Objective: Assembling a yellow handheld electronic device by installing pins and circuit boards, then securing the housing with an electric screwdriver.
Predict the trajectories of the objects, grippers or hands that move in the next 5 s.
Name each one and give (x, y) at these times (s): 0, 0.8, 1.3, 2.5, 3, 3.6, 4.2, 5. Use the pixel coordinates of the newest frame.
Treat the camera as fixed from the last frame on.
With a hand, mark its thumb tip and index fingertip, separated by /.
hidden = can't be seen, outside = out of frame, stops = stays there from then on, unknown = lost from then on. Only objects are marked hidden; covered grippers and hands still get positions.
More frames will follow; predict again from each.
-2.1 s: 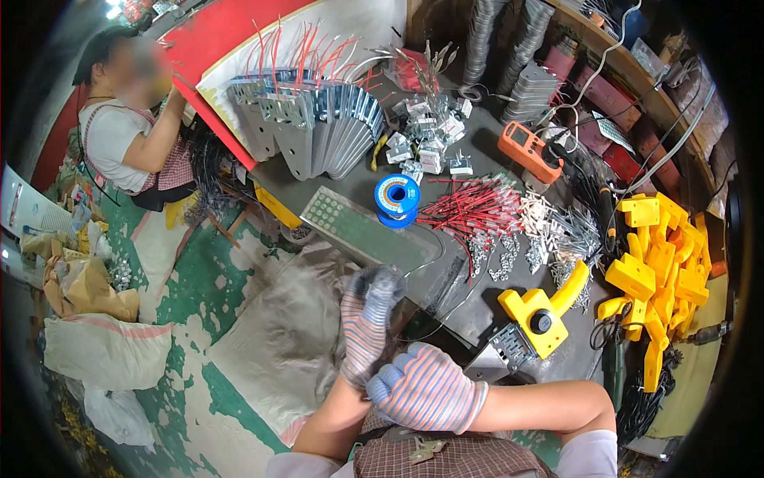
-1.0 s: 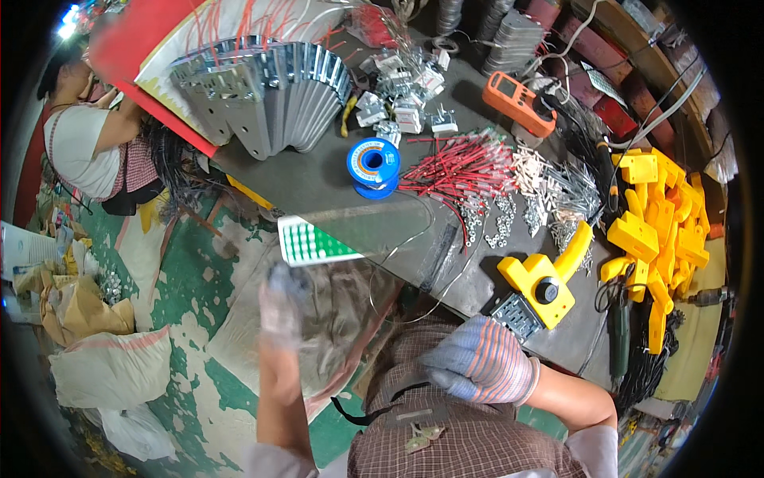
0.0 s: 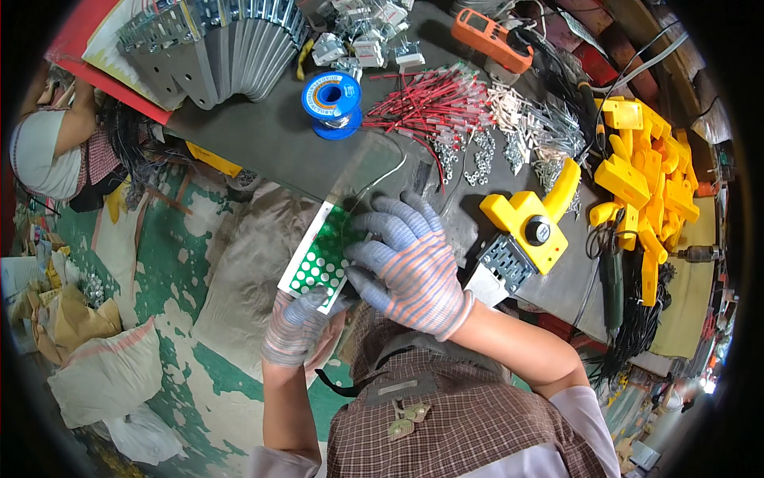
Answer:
green dot sticker sheet: (333, 235) (330, 228) (350, 224) stops
assembled yellow device with knob and cord: (532, 231) (532, 231) (532, 231) (526, 233) (513, 240) (534, 239) (527, 439) (248, 296)
left hand: (317, 289)/(323, 248) (330, 273)/(330, 255) (269, 281)/(252, 261) (454, 234)/(464, 206) (467, 244)/(477, 217) (491, 234)/(494, 197) unknown
right hand: (357, 275)/(358, 255) (348, 274)/(353, 258) (487, 284)/(501, 264) (556, 257)/(549, 246) (578, 140)/(580, 117) (608, 2)/outside unknown

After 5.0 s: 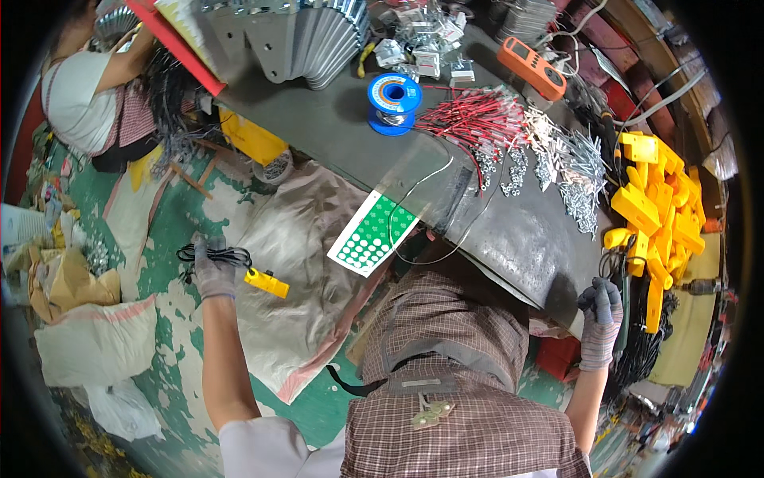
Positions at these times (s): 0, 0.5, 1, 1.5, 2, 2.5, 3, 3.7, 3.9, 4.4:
assembled yellow device with knob and cord: (267, 283) (318, 205) (345, 231) (345, 231) hidden hidden hidden hidden hidden hidden
black plastic spacer: hidden hidden hidden hidden hidden hidden (593, 288) (556, 286) (556, 287) (548, 293)
left hand: (193, 237)/(202, 236) (266, 265)/(277, 248) (262, 185)/(262, 180) (258, 72)/(235, 63) (508, 302)/(527, 274) (535, 297)/(545, 285) (541, 291)/(553, 287) (532, 312)/(562, 259) (529, 310)/(564, 262) (520, 310)/(555, 270)
right hand: (600, 287)/(593, 282) (587, 296)/(582, 290) (584, 307)/(580, 302) (588, 284)/(590, 275) (616, 157)/(614, 152) (611, 153)/(611, 148) (588, 307)/(590, 294) (541, 315)/(546, 293) (556, 298)/(567, 276) (599, 289)/(608, 280)

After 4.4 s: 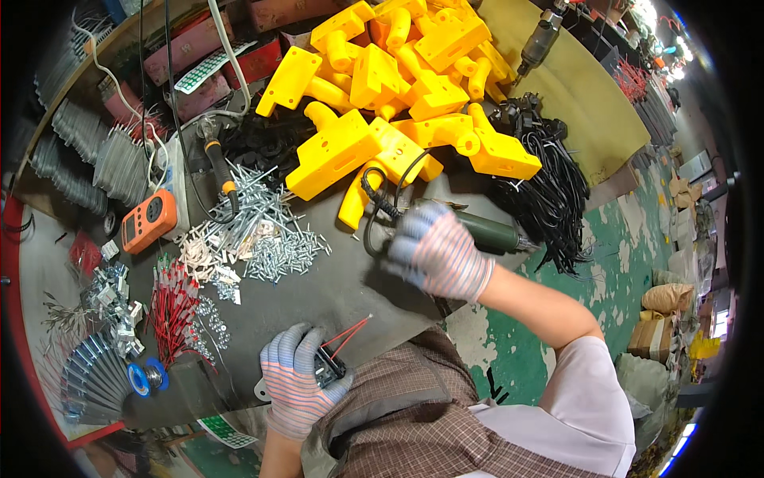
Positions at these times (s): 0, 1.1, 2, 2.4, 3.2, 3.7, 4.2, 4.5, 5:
metal heating plate with red wires: (313, 370) hidden (298, 367) stops
yellow housing half with holes: (332, 146) (320, 406) (179, 430) (184, 404) (237, 333) (245, 339) (222, 340) (221, 333) (260, 324)
yellow housing cover half: (340, 165) (360, 420) (298, 152) (325, 125) stops
long silver screw: hidden hidden hidden hidden (273, 296) (278, 304) (248, 309) (242, 308) (272, 327)
left hand: (344, 374)/(318, 333) (296, 412)/(283, 337) (226, 429)/(208, 389) (190, 435)/(201, 366) (259, 359)/(227, 346) (263, 361)/(230, 341) (241, 362)/(212, 349) (241, 361)/(212, 350) (266, 358)/(238, 338)
right hand: (389, 272)/(386, 257) (374, 405)/(328, 333) (335, 194)/(304, 119) (291, 186)/(293, 177) (299, 278)/(298, 266) (304, 309)/(302, 287) (273, 204)/(272, 181) (277, 183)/(275, 172) (285, 345)/(290, 325)

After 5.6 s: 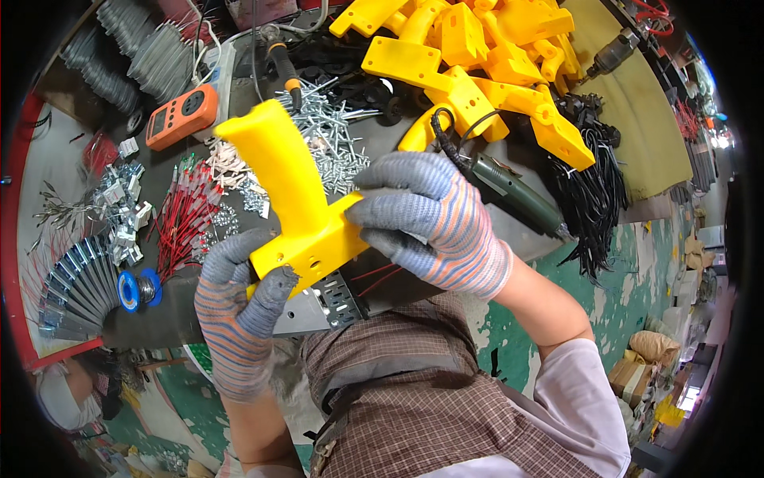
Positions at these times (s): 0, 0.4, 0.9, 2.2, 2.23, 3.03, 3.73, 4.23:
yellow housing half with holes: (306, 239) (398, 257) (389, 264) (374, 274) (373, 273) (362, 267) (359, 267) (366, 267)
long silver screw: (353, 284) (393, 310) (374, 309) hidden hidden hidden hidden hidden
long silver screw: (330, 277) (347, 286) (347, 265) hidden hidden hidden hidden hidden
green electric screwdriver: (516, 195) (516, 195) (516, 195) (515, 198) (516, 196) (544, 273) (525, 244) (519, 243)
left hand: (281, 270)/(258, 237) (320, 265)/(267, 193) (381, 334)/(328, 256) (383, 323)/(350, 270) (383, 321)/(350, 267) (368, 317)/(342, 261) (365, 316)/(340, 261) (371, 321)/(342, 264)
right hand: (372, 238)/(363, 212) (434, 294)/(414, 226) (404, 289)/(404, 235) (508, 211)/(504, 166) (509, 210)/(504, 163) (569, 248)/(556, 242) (551, 218)/(528, 203) (554, 214)/(527, 198)

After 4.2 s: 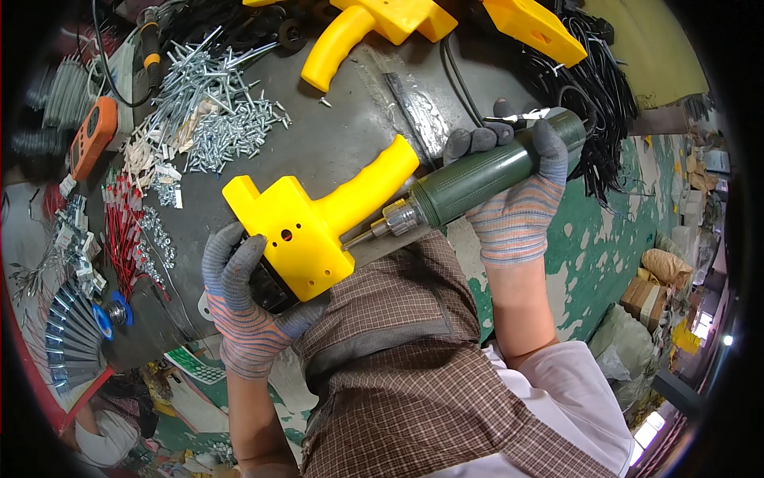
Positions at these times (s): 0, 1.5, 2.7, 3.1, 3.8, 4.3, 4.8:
metal heating plate with red wires: (257, 290) (246, 272) (246, 272) (239, 268) stops
left hand: (324, 296)/(260, 242) (178, 264)/(170, 250) (183, 249)/(177, 238) (272, 301)/(258, 297) (283, 293)/(273, 299) (279, 288)/(269, 288) (283, 285)/(275, 281)
right hand: (543, 124)/(502, 106) (550, 119)/(504, 89) (550, 116)/(501, 88) (565, 123)/(506, 85) (576, 132)/(528, 106) (570, 129)/(523, 100) (567, 129)/(517, 96)

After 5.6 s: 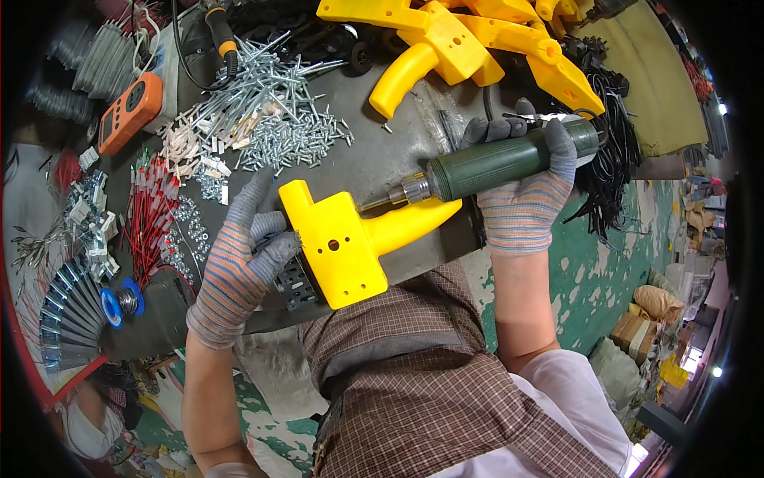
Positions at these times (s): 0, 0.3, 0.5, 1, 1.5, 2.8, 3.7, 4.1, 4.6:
metal heating plate with red wires: (289, 282) (290, 297) (298, 295) (279, 292) (279, 292) (289, 288) (287, 287) (281, 293) (288, 317)
yellow housing half with holes: (340, 246) (340, 259) (353, 256) (350, 255) (350, 255) (350, 256) (349, 253) (337, 259) (348, 262)
green electric screwdriver: (501, 161) (480, 163) (497, 165) (499, 166) (494, 165) (498, 168) (497, 165) (590, 136) (483, 118)
left hand: (295, 242)/(263, 174) (299, 258)/(263, 188) (290, 258)/(255, 212) (218, 249)/(209, 234) (226, 247)/(220, 238) (282, 270)/(275, 263) (289, 264)/(284, 248) (322, 313)/(279, 270) (285, 299)/(286, 284)
right hand: (554, 124)/(526, 106) (535, 119)/(509, 108) (547, 124)/(515, 107) (550, 123)/(515, 108) (547, 121)/(513, 108) (552, 126)/(523, 114) (553, 121)/(522, 108) (599, 121)/(567, 95) (494, 135)/(477, 117)

